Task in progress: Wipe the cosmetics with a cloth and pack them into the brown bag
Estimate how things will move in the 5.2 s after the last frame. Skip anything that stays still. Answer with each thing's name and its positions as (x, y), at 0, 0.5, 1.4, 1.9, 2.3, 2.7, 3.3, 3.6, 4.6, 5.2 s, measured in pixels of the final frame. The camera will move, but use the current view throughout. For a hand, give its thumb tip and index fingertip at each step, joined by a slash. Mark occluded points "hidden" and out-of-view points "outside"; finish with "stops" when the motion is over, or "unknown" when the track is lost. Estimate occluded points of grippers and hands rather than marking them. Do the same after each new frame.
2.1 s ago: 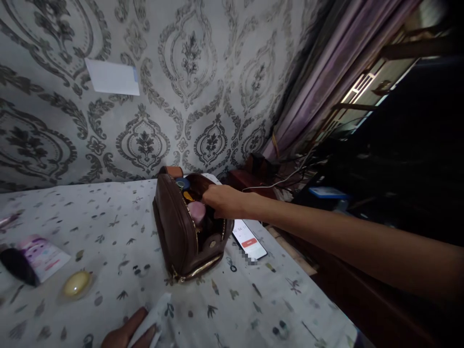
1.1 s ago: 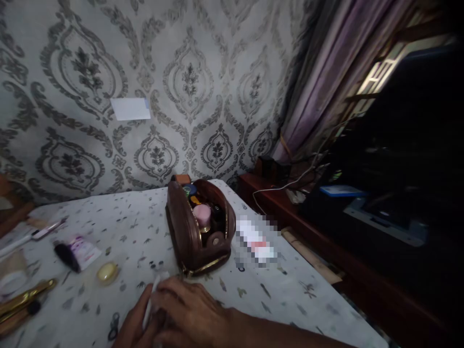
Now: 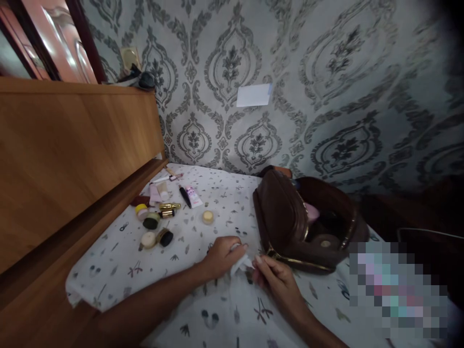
white cloth: (241, 262) (216, 225) hidden hidden (218, 248) (234, 237) (227, 242) (233, 244) (238, 253) (253, 266)
dark red bottle with white cap: (140, 201) (140, 201) (143, 200) (157, 195) (234, 241) (234, 254) (238, 248) (241, 249) (250, 244) (254, 241)
left hand: (246, 246)/(234, 255) (213, 216)/(217, 212) (137, 205)/(145, 198) (158, 204)/(160, 191) (233, 252)/(234, 236) (241, 233)/(243, 232) (230, 228)/(236, 228) (238, 239)/(238, 233) (240, 250)/(251, 241) (249, 271)/(269, 270)
right hand: (254, 254)/(255, 279) (222, 237)/(223, 228) (216, 248)/(211, 248) (218, 255)/(214, 250) (223, 259)/(228, 230) (223, 261)/(226, 254) (230, 259)/(229, 245) (231, 259)/(230, 245) (254, 237)/(243, 236) (259, 238)/(251, 252)

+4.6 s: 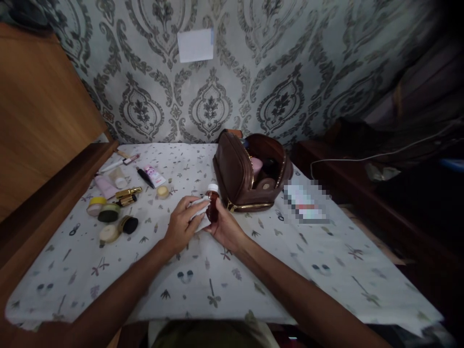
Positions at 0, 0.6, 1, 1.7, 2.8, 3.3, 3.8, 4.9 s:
white cloth: (201, 215) (213, 221) (194, 207) (202, 217) (203, 222) (189, 208) (205, 218) (199, 212)
dark red bottle with white cap: (212, 204) (215, 200) (207, 213) (209, 202) (210, 203) (208, 210) (213, 206) (216, 210)
left hand: (202, 212)/(210, 201) (211, 227)/(226, 220) (196, 207)/(200, 198) (207, 220)/(215, 215) (210, 224)/(218, 218) (196, 204)/(201, 197) (207, 219)/(215, 212) (203, 213)/(210, 202)
right hand: (214, 197)/(205, 199) (217, 197)/(213, 211) (209, 205)/(204, 207) (214, 197)/(207, 197) (215, 196)/(210, 197) (211, 200)/(208, 200) (215, 196)/(211, 199) (215, 200)/(215, 201)

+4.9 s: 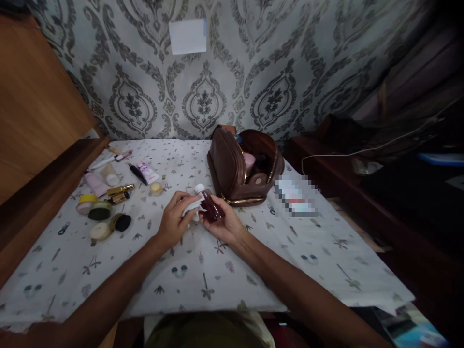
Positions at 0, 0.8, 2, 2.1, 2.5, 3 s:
white cloth: (192, 207) (191, 206) (194, 219) (192, 220) (185, 212) (172, 205)
dark red bottle with white cap: (209, 205) (209, 200) (206, 199) (203, 201) (202, 198) (194, 202)
left hand: (196, 208)/(203, 197) (195, 206)/(202, 196) (193, 197)/(200, 203) (193, 196)/(200, 204) (197, 206)/(189, 196) (175, 187)/(176, 199)
right hand: (208, 195)/(208, 196) (213, 190)/(207, 190) (203, 203)/(211, 187) (200, 206)/(209, 186) (205, 200)/(210, 192) (208, 196)/(200, 196)

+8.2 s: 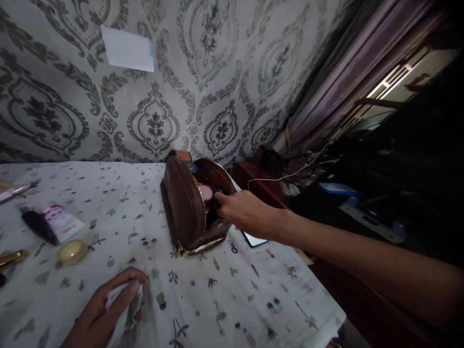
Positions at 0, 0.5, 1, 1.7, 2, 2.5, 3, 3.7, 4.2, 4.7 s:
white cloth: (125, 314) (129, 311) (122, 314) (121, 313) (120, 314) (125, 312) (124, 314) (113, 316) (72, 307) outside
left hand: (141, 274)/(146, 287) (139, 277)/(143, 284) (139, 274)/(145, 287) (141, 279)/(147, 286) (142, 277)/(147, 285) (142, 279)/(147, 288) (140, 279)/(145, 287) (133, 286)/(140, 285) (98, 287)/(103, 284) outside

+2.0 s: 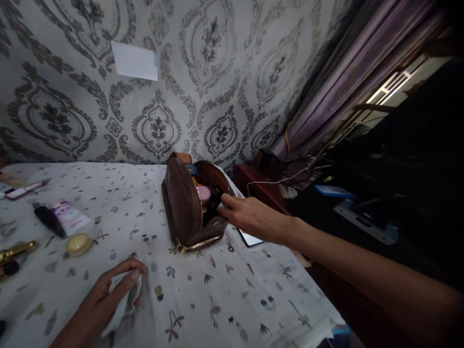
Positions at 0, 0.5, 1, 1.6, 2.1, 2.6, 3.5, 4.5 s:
white cloth: (122, 298) (126, 296) (125, 298) (115, 298) (80, 287) outside hidden (91, 297)
small jar with dark green lid: hidden hidden outside outside outside outside outside (138, 265)
left hand: (142, 266)/(146, 275) (142, 267)/(146, 277) (141, 268)/(145, 277) (134, 272)/(140, 274) (103, 270)/(107, 270) outside outside (92, 277)/(107, 252)
right hand: (232, 214)/(227, 216) (227, 220)/(220, 214) (233, 239)/(210, 232) unknown

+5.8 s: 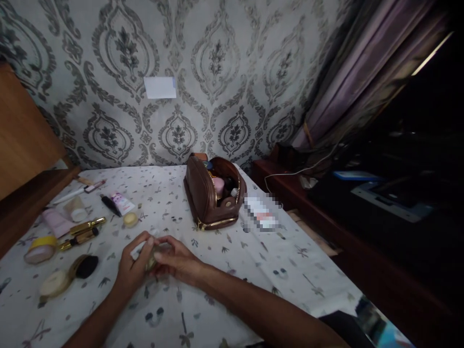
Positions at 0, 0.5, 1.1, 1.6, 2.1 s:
white cloth: (140, 249) (144, 244) (143, 245) (150, 250) (133, 266)
left hand: (153, 238)/(157, 247) (157, 234)/(159, 230) (142, 226)/(151, 228) (157, 239)/(160, 241) (153, 234)/(146, 248)
right hand: (156, 254)/(154, 245) (148, 272)/(157, 239) (146, 271)/(159, 237) (161, 261)/(153, 246) (154, 271)/(142, 257)

